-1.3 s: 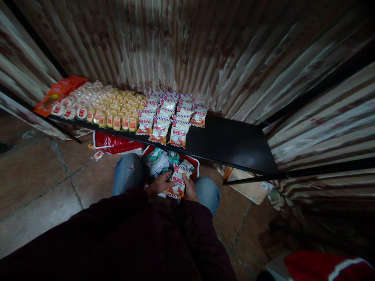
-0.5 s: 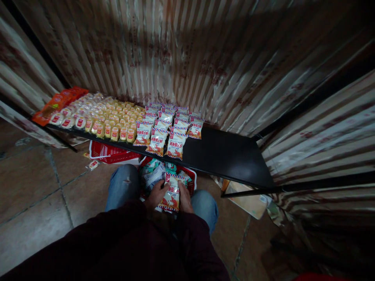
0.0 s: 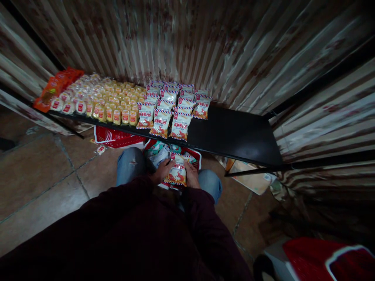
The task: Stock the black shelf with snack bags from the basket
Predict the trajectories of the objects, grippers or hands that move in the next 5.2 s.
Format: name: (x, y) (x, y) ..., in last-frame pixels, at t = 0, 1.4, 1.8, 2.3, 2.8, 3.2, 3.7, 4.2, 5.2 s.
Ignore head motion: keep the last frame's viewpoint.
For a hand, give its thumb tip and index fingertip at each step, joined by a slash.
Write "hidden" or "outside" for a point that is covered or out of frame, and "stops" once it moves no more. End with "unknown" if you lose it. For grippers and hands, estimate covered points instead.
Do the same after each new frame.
white and orange snack bag with striped edges: (177, 170) (180, 165) (187, 161) (187, 158) (194, 155) (197, 155) (191, 158) (192, 159) (208, 136)
left hand: (176, 161)/(176, 164) (177, 155)/(176, 159) (182, 159)/(182, 161) (181, 158)/(181, 158) (183, 160)/(184, 153) (187, 162)/(190, 153) (190, 163)/(188, 157) (190, 161)/(191, 157) (199, 144)/(203, 136)
right hand: (184, 160)/(182, 162) (185, 167)/(182, 163) (191, 165)/(189, 160) (190, 165)/(191, 158) (194, 163)/(196, 157) (197, 164)/(200, 156) (198, 166)/(196, 158) (200, 166)/(197, 159) (211, 144)/(214, 139)

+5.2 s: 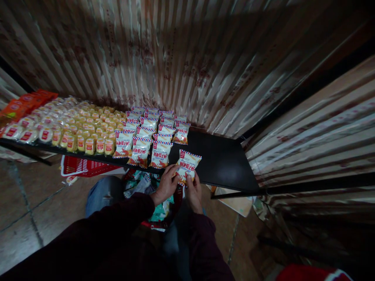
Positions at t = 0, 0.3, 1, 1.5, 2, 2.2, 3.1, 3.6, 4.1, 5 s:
white and orange snack bag with striped edges: (187, 167) (187, 161) (187, 155) (185, 150) (184, 145) (183, 146) (181, 146) (184, 129) (179, 153) (179, 153)
left hand: (178, 176)/(182, 166) (178, 170)/(182, 160) (178, 167)/(179, 155) (181, 165)/(179, 153) (181, 164)/(179, 150) (181, 165)/(178, 150) (182, 164)/(182, 151) (184, 137)/(187, 130) (176, 126)/(176, 117) (175, 123)/(174, 121)
right hand: (190, 176)/(193, 168) (190, 168)/(192, 163) (189, 160)/(192, 155) (188, 154)/(189, 150) (187, 150)/(188, 147) (186, 150)/(188, 147) (184, 151)/(188, 146) (185, 138)/(187, 130) (178, 128)/(181, 121) (178, 124)/(179, 120)

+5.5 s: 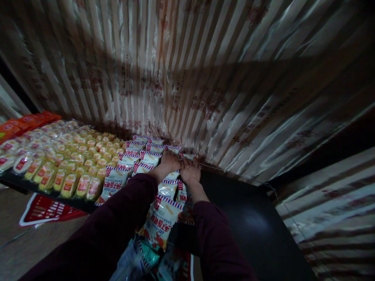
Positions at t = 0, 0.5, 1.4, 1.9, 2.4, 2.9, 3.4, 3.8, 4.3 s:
white and orange snack bag with striped edges: (184, 203) (184, 203) (184, 203) (184, 203) (186, 194) (186, 192) (187, 195) (185, 199) (183, 210)
left hand: (179, 162)/(177, 161) (179, 163)/(177, 163) (178, 164)/(176, 162) (188, 172)/(187, 162) (195, 219)/(196, 197) unknown
right hand: (183, 163)/(183, 158) (183, 162)/(182, 160) (205, 166)/(200, 166) (202, 188)/(205, 181) (200, 180)/(198, 173) (199, 177)/(198, 171) (201, 181)/(200, 174) (206, 201)/(202, 192) (196, 234)/(195, 216)

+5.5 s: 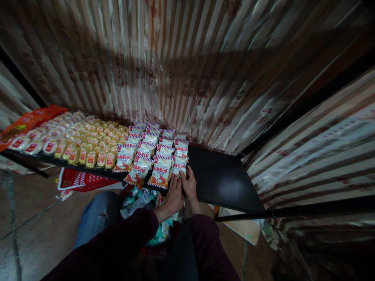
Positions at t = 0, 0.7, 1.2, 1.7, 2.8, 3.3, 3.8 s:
white and orange snack bag with striped edges: (178, 215) (178, 215) (178, 215) (178, 215) (163, 220) (161, 224) (163, 221)
left hand: (179, 198)/(180, 178) (179, 195)/(183, 178) (178, 195)/(181, 177) (178, 195)/(181, 176) (154, 237)/(163, 216) (154, 227)/(158, 207) (155, 224)/(159, 207)

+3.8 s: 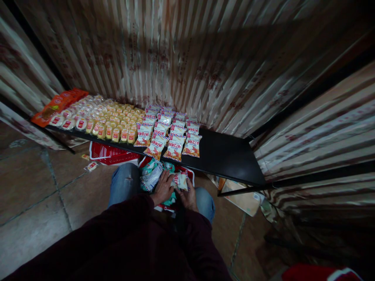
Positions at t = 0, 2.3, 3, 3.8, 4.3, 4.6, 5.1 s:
white and orange snack bag with striped edges: (179, 182) (171, 181) (173, 181) (181, 179) (184, 174) (187, 173) (197, 159)
left hand: (171, 187)/(174, 175) (162, 173)/(160, 169) (164, 178)/(160, 176) (179, 185)/(177, 178) (181, 175)/(180, 175) (185, 175)/(183, 171) (190, 169)/(188, 156)
right hand: (186, 180)/(184, 177) (184, 185)/(184, 179) (186, 182)/(183, 179) (189, 178)/(186, 173) (188, 176)/(188, 169) (192, 175)/(193, 169) (202, 161)/(202, 157)

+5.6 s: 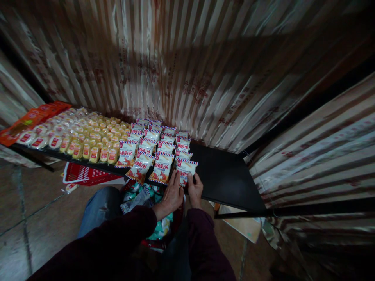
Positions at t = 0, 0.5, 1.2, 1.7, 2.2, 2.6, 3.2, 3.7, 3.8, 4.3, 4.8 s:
white and orange snack bag with striped edges: (140, 166) (140, 166) (140, 166) (140, 166) (140, 166) (143, 163) (145, 163) (145, 157) (145, 156) (144, 158) (143, 160)
left hand: (181, 189)/(180, 171) (180, 193)/(180, 173) (179, 192)/(181, 172) (178, 192)/(182, 173) (170, 193)/(175, 180) (140, 177)/(139, 165) (137, 178)/(138, 167) (140, 172)/(140, 161) (139, 172)/(140, 161) (140, 178)/(143, 167) (140, 209)/(140, 195)
right hand: (190, 174)/(191, 169) (189, 171)/(191, 165) (189, 168)/(195, 162) (187, 170)/(193, 165) (180, 188)/(185, 177) (146, 188)/(146, 177) (138, 179)/(142, 171) (139, 173)/(142, 165) (139, 174)/(142, 165) (142, 189)/(141, 178) (154, 215)/(158, 205)

